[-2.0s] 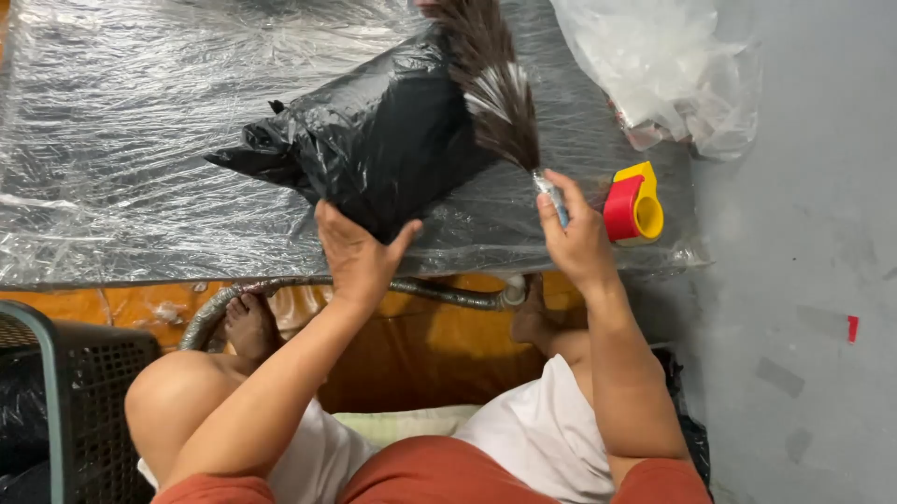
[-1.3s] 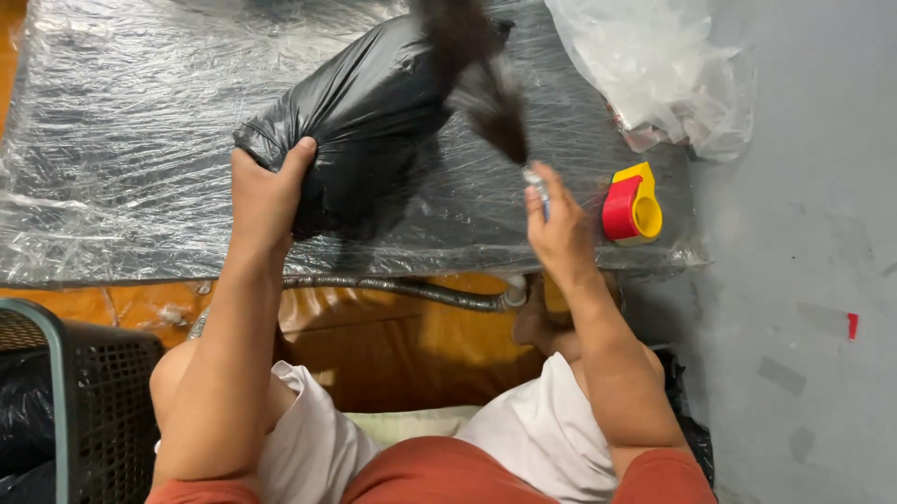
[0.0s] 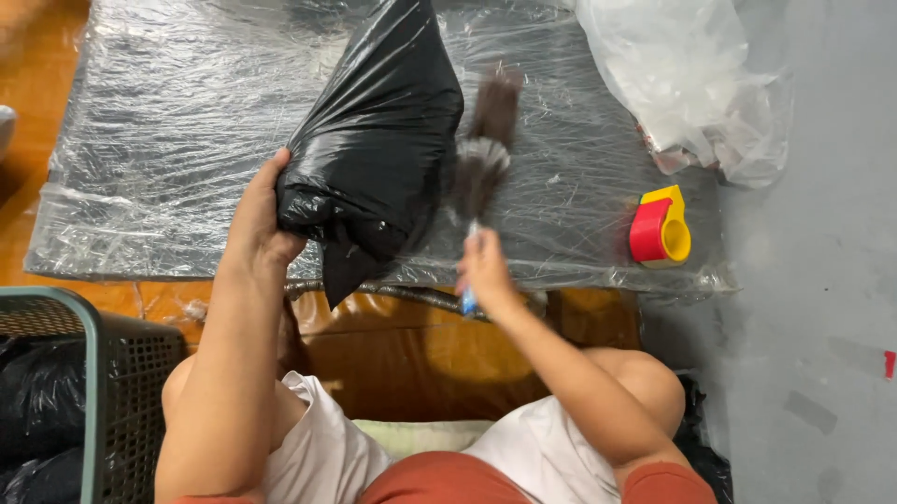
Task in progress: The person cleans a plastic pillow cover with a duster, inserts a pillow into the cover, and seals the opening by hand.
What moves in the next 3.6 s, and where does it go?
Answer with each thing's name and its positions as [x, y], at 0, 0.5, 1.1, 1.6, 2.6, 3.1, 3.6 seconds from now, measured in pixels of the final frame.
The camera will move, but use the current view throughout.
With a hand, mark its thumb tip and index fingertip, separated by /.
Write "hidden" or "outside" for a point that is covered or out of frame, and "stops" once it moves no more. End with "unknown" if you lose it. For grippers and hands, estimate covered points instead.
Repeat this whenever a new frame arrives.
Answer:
black plastic-wrapped parcel: [378, 140] [374, 146] [333, 167] [322, 127] [289, 125] [344, 105] [321, 126]
brown feather duster: [482, 161] [510, 104] [434, 132] [461, 127] [400, 160] [353, 200] [531, 144]
left hand: [286, 147]/[311, 160] [280, 141]/[306, 157] [164, 113]/[189, 152] [328, 160]/[238, 150] [313, 146]/[239, 155] [326, 183]/[285, 163] [323, 172]/[265, 147]
right hand: [475, 237]/[471, 234] [533, 195]/[525, 183] [480, 234]/[484, 206] [478, 233]/[481, 211] [451, 257]/[451, 225] [451, 257]/[445, 227] [538, 207]/[554, 195]

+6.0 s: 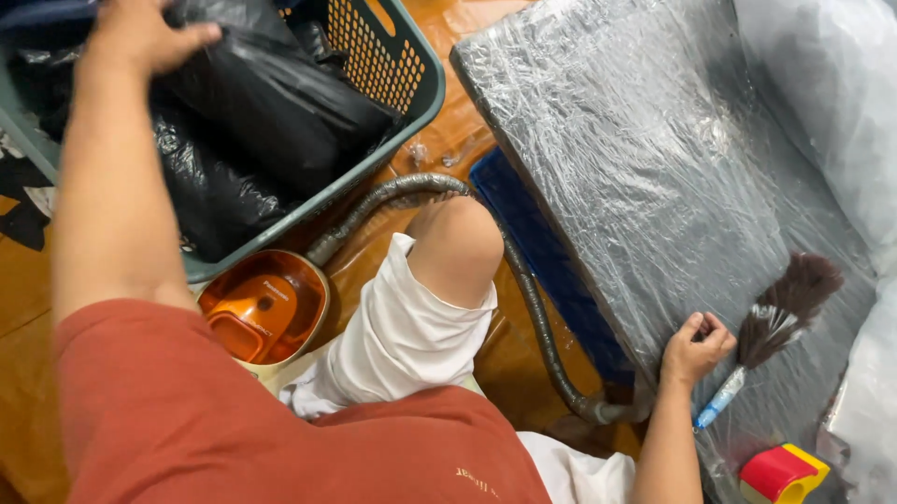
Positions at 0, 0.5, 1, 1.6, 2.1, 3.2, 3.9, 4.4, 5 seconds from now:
white pillow in clear plastic cover: [834, 112] [834, 112] [834, 112] [834, 112] [834, 112] [834, 112] [834, 112] outside outside
right hand: [700, 317]/[708, 315] [688, 323]/[696, 323] [682, 323]/[692, 318] [648, 331]/[682, 320] [700, 355]/[691, 334] [696, 355]/[686, 353] [745, 246]/[779, 246] unknown

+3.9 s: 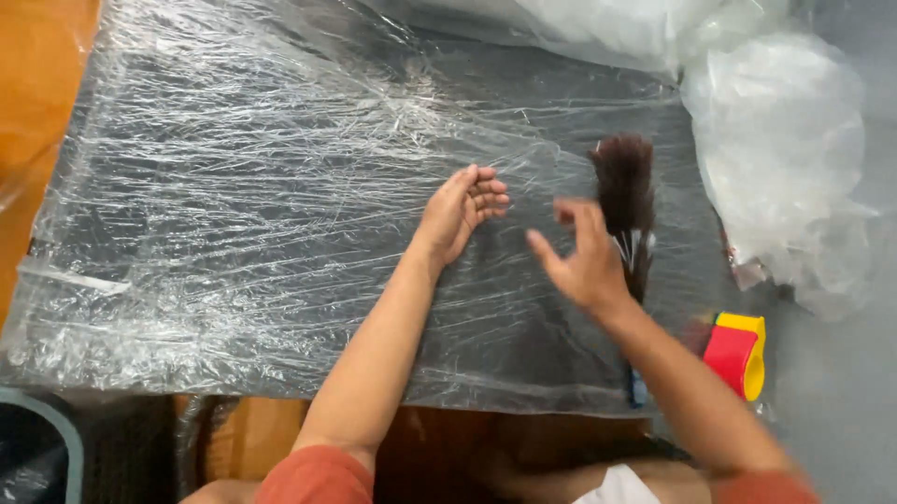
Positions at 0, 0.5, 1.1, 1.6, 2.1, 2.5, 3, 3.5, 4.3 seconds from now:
brown feather duster: [629, 241] [629, 241] [629, 241] [629, 241] [629, 241] [629, 241] [629, 241] [629, 241] [477, 468]
white pillow in clear plastic cover: [575, 25] [584, 13] outside [492, 261] [529, 297] [528, 356] [502, 313] [492, 313] [499, 339]
left hand: [472, 170]/[494, 175] [475, 173]/[492, 177] [454, 153]/[491, 167] [317, 214]/[386, 227] [411, 428]/[338, 356] outside/[302, 452] outside/[440, 470] [392, 497]/[388, 467] [409, 499]/[417, 502]

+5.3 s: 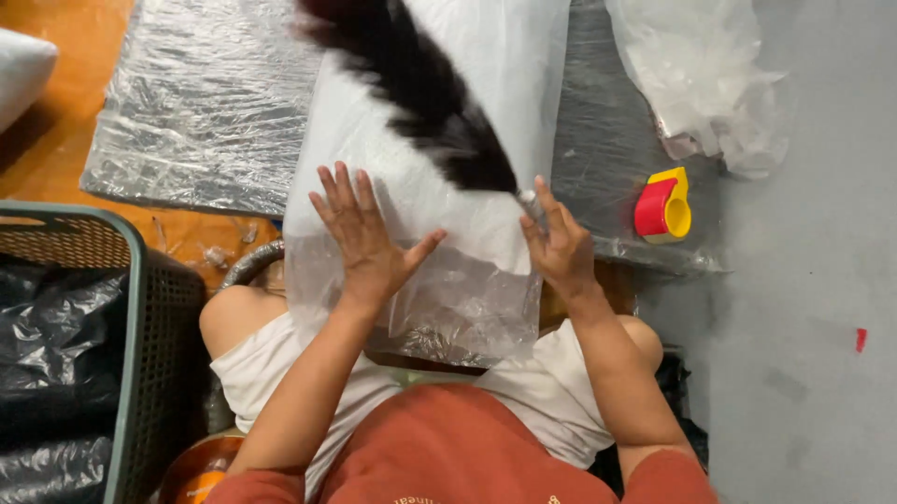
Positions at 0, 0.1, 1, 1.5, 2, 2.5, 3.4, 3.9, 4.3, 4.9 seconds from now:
brown feather duster: [442, 123] [513, 98] [415, 71] outside [352, 192] [471, 10] [573, 158] [444, 241] [413, 304] [522, 126]
white pillow in clear plastic cover: [428, 147] [431, 141] [427, 126] [425, 122] [430, 125] [429, 140] [428, 136] [425, 144] [424, 139] [420, 132]
left hand: [442, 228]/[359, 171] [448, 221]/[370, 166] [439, 228]/[364, 186] [439, 230]/[363, 191] [433, 234]/[366, 188] [409, 262]/[367, 224] [348, 259]/[314, 233] [312, 275]/[313, 263] [286, 273]/[306, 261] [308, 256]/[263, 244]
right hand: [527, 220]/[539, 183] [563, 192]/[575, 166] [536, 113]/[538, 88] [538, 51]/[549, 43] [455, 175]/[450, 148] [538, 58]/[548, 52] [581, 271]/[575, 271] [529, 314]/[531, 306] [517, 327]/[523, 321] [537, 262]/[543, 255]

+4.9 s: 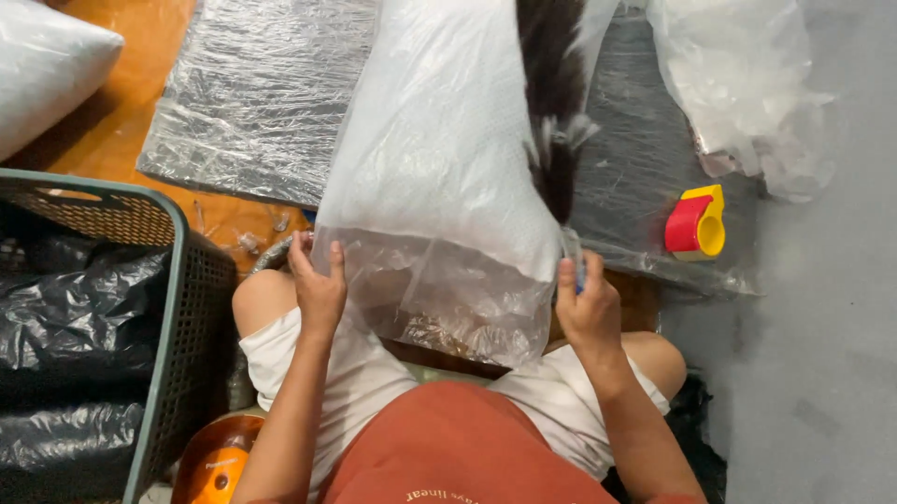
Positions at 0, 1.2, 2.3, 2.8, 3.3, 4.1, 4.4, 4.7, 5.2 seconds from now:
brown feather duster: [558, 133] [557, 98] [658, 151] [658, 151] [658, 151] [651, 148] [645, 143] [635, 97] [631, 25]
white pillow in clear plastic cover: [455, 133] [467, 127] [482, 117] [511, 103] [464, 117] [458, 126] stops
left hand: [339, 246]/[298, 231] [446, 233]/[372, 192] [419, 198]/[373, 219] [478, 247]/[452, 233] [365, 255]/[381, 265] [448, 258]/[400, 208] stops
right hand: [562, 269]/[568, 262] [593, 201]/[593, 198] [512, 246]/[526, 241] [404, 246]/[421, 172] [402, 286]/[399, 239] [600, 243]/[629, 224] [621, 237]/[643, 227] [630, 205]/[642, 199] [634, 122]/[646, 99]

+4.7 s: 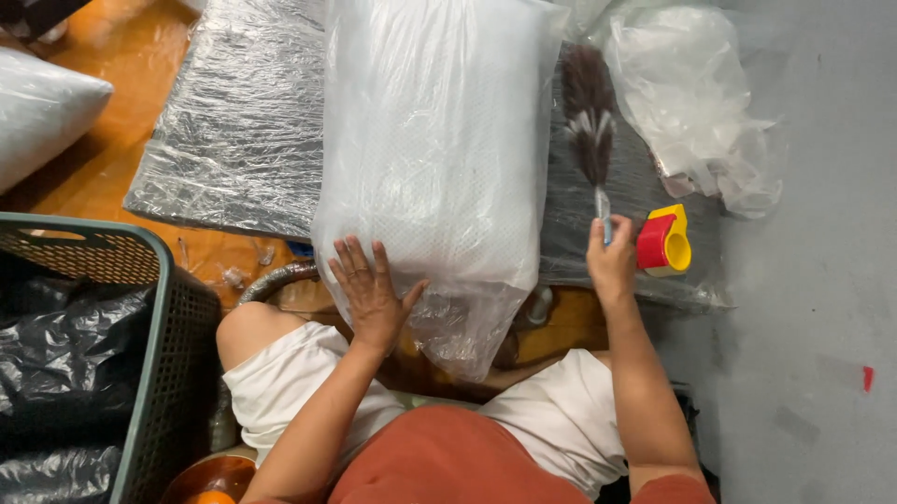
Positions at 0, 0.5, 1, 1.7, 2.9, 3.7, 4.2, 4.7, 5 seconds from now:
brown feather duster: [591, 129] [580, 67] [413, 54] [516, 2] [492, 208] [444, 190] [373, 243] [320, 191] hidden
white pillow in clear plastic cover: [437, 154] [435, 157] [433, 156] [433, 155] [427, 158] [426, 141] [430, 157] [425, 145] [416, 156]
left hand: [426, 281]/[376, 238] [429, 279]/[378, 240] [429, 278]/[377, 245] [426, 279]/[377, 244] [363, 267]/[346, 224] [308, 256]/[293, 205] [456, 278]/[399, 269] [458, 285]/[386, 257] [458, 284]/[386, 256]
right hand: [596, 226]/[607, 220] [591, 151]/[601, 130] [517, 100]/[516, 80] [545, 58]/[552, 54] [525, 326]/[525, 307] [524, 258]/[528, 254] [500, 257]/[486, 225] [434, 164]/[421, 134] [533, 12]/[544, 7]

